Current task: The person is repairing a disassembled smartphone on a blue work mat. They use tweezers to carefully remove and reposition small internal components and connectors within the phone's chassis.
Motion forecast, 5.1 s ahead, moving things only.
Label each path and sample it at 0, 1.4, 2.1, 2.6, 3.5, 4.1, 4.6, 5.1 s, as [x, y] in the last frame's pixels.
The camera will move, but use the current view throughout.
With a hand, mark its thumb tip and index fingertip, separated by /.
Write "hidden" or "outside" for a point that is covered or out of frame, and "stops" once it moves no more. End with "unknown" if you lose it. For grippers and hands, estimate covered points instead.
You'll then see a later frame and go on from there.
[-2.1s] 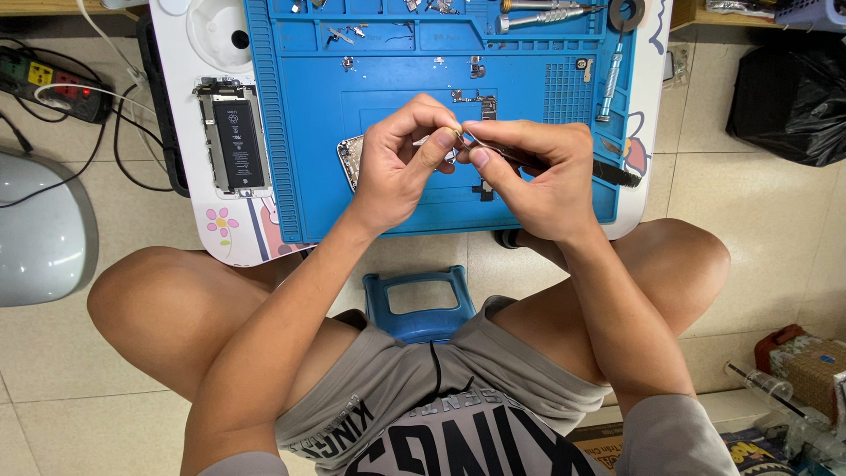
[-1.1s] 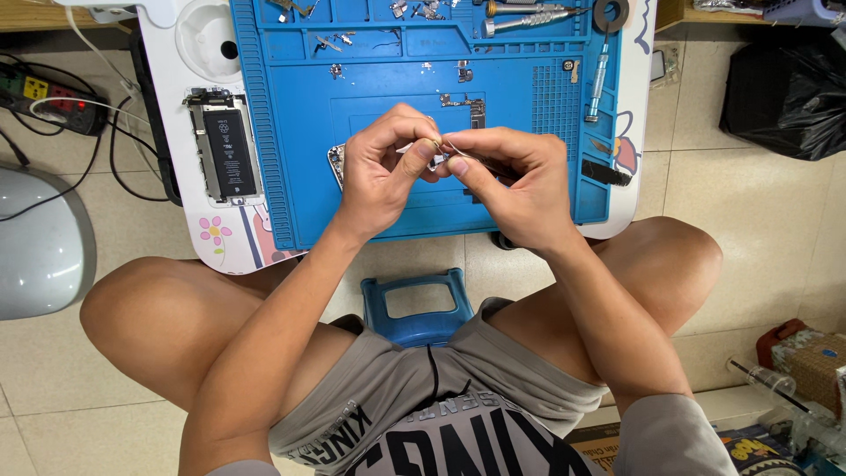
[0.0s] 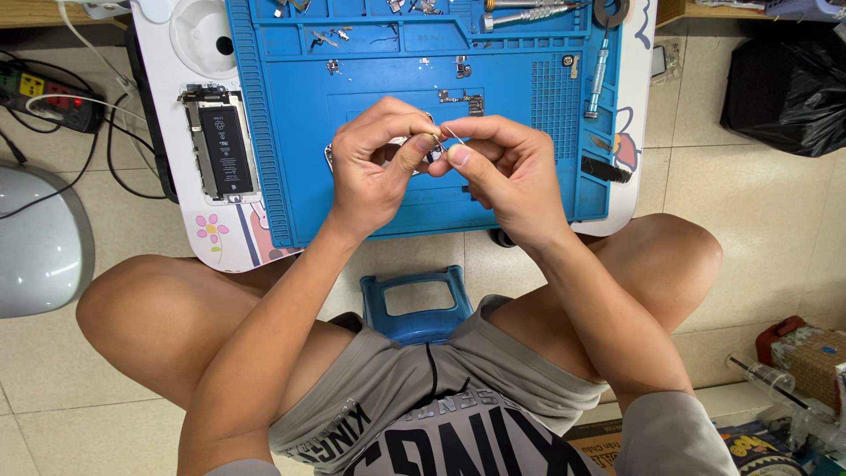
curved metal tweezers: [476, 151] [562, 121] [572, 138] [576, 160] stops
tiny gold phone part: [436, 138] [426, 123] [434, 127] [420, 156] [408, 172] [407, 169] [406, 176] hidden
left hand: [430, 129]/[436, 129] [421, 128]/[438, 136] [429, 132]/[440, 131] [418, 161]/[423, 157] [407, 176]/[414, 166] [403, 171]/[413, 164] [402, 177]/[410, 176] [358, 153]/[369, 152]
right hand: [453, 152]/[442, 129] [551, 95]/[531, 100] [567, 135]/[570, 127] [451, 166]/[436, 162] [417, 170]/[414, 172] [409, 168]/[411, 170] [413, 176]/[411, 181] [404, 177]/[410, 179]

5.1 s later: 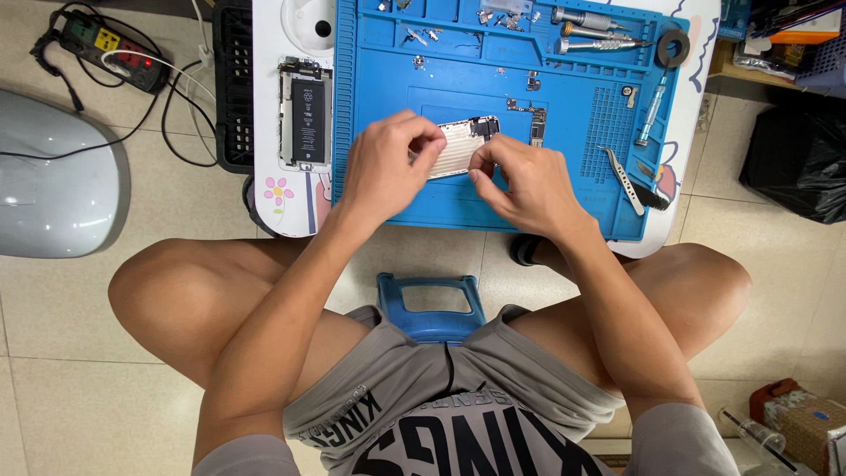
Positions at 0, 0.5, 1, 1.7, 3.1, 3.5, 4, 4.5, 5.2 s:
open phone chassis: [449, 148] [450, 150] [465, 142] [468, 140] [465, 138] [465, 137] [464, 138] [452, 140] [443, 140]
left hand: [435, 140]/[444, 141] [406, 137]/[404, 137] [428, 120]/[425, 120] [432, 117]/[433, 122] [425, 118]/[428, 119] [423, 117]/[426, 119] [423, 117]/[425, 120] [427, 116]/[428, 115] [409, 149]/[413, 122]
right hand: [474, 168]/[479, 171] [461, 169]/[469, 174] [451, 159]/[453, 162] [439, 152]/[441, 161] [428, 158]/[426, 160] [429, 160]/[427, 160] [432, 162]/[428, 159] [461, 151]/[460, 109] [470, 123]/[465, 125]

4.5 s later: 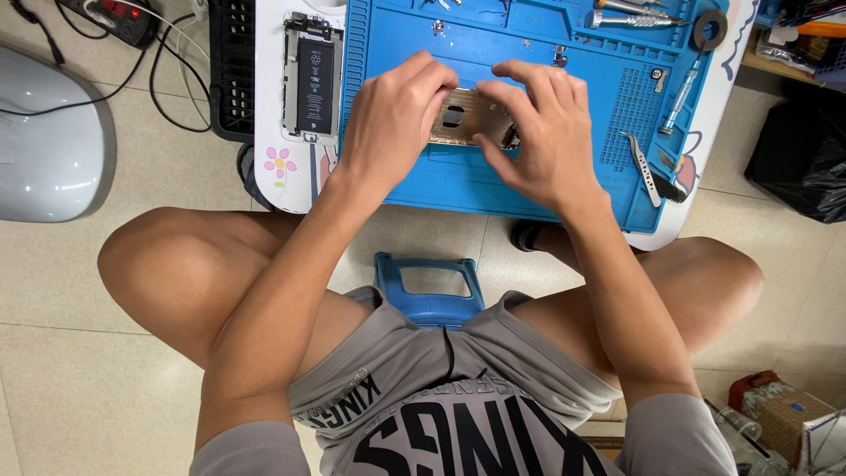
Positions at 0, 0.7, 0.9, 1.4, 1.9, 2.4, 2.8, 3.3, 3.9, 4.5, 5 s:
curved metal tweezers: [644, 171] [644, 171] [644, 171] [640, 164] [637, 160] [525, 162] [459, 148] [455, 144] [454, 141] stops
left hand: [446, 90]/[448, 89] [424, 125]/[430, 95] [422, 122]/[422, 119] [422, 119]/[412, 113] stops
right hand: [479, 131]/[484, 84] [494, 101]/[488, 102] [491, 105]/[486, 103] [639, 118]/[641, 117] [630, 165]/[647, 157] [511, 170]/[512, 144] [464, 145]/[460, 140] [460, 142]/[455, 139] stops

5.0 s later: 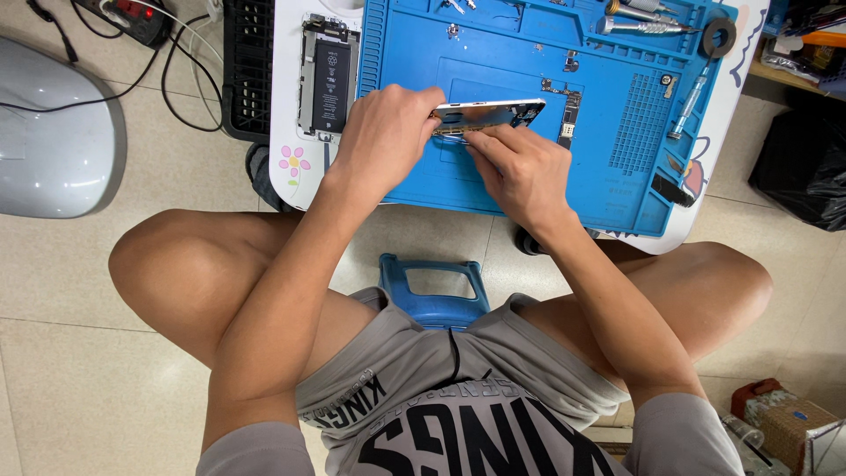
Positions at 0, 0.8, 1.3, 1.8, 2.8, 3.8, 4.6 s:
curved metal tweezers: [464, 139] [464, 139] [463, 138] [461, 138] [465, 138] [464, 137] [664, 128]
open phone chassis: [484, 115] [484, 114] [485, 113] [485, 114] [485, 114] [485, 113] [503, 119]
left hand: [436, 120]/[427, 114] [435, 118]/[427, 114] [435, 118]/[427, 114] [435, 119]/[426, 114] [438, 116]/[428, 113] [438, 116]/[428, 113] [454, 115]/[447, 112]
right hand: [471, 139]/[467, 135] [475, 138]/[467, 134] [473, 139]/[466, 135] [472, 138]/[466, 135] [476, 137]/[469, 131] [476, 135]/[468, 132] [653, 121]/[660, 118]

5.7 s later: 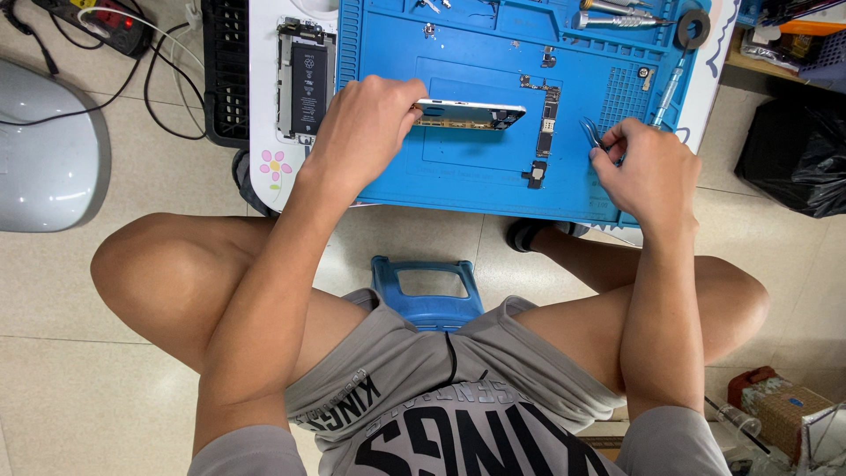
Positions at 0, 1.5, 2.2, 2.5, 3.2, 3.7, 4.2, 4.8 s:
curved metal tweezers: [604, 145] [550, 74] [484, 14] [484, 14] [538, 115] [524, 120] [517, 118] [517, 115]
tiny silver metal bracket: hidden outside outside outside [496, 92] [479, 101] [468, 99] [471, 96]
left hand: [415, 110]/[407, 110] [409, 114]/[405, 108] [393, 107]/[401, 118] [413, 115]/[409, 111] [468, 102]/[461, 109] [468, 106]/[480, 94] [470, 106]/[480, 93] [472, 104]/[482, 86]
right hand: [598, 149]/[605, 144] [543, 70]/[543, 64] [479, 13]/[481, 4] [484, 13]/[485, 5] [538, 116]/[531, 106] [522, 117]/[512, 112] [512, 111]/[504, 110] [511, 109]/[504, 106]

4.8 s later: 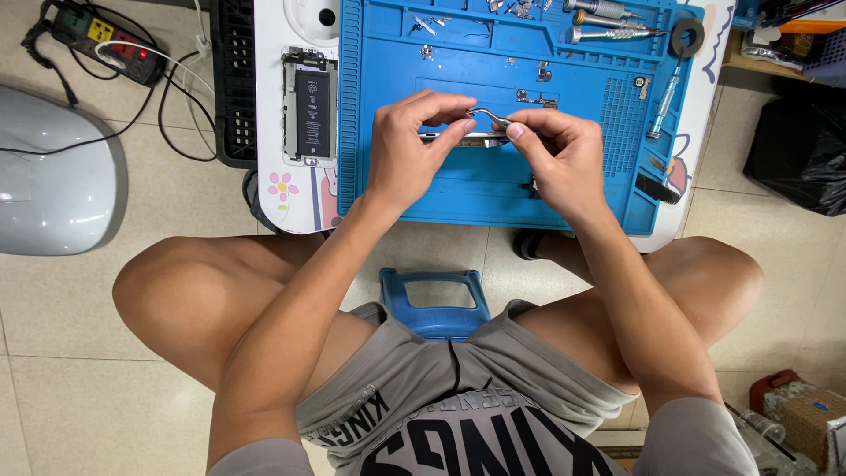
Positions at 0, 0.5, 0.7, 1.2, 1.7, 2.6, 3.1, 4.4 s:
curved metal tweezers: [516, 128] [514, 129] [516, 129] [540, 123] [527, 131] stops
right hand: [510, 123]/[503, 120] [507, 124]/[500, 121] [506, 126]/[499, 124] [534, 120]/[528, 114] [518, 118]/[508, 113] [512, 127]/[506, 124] stops

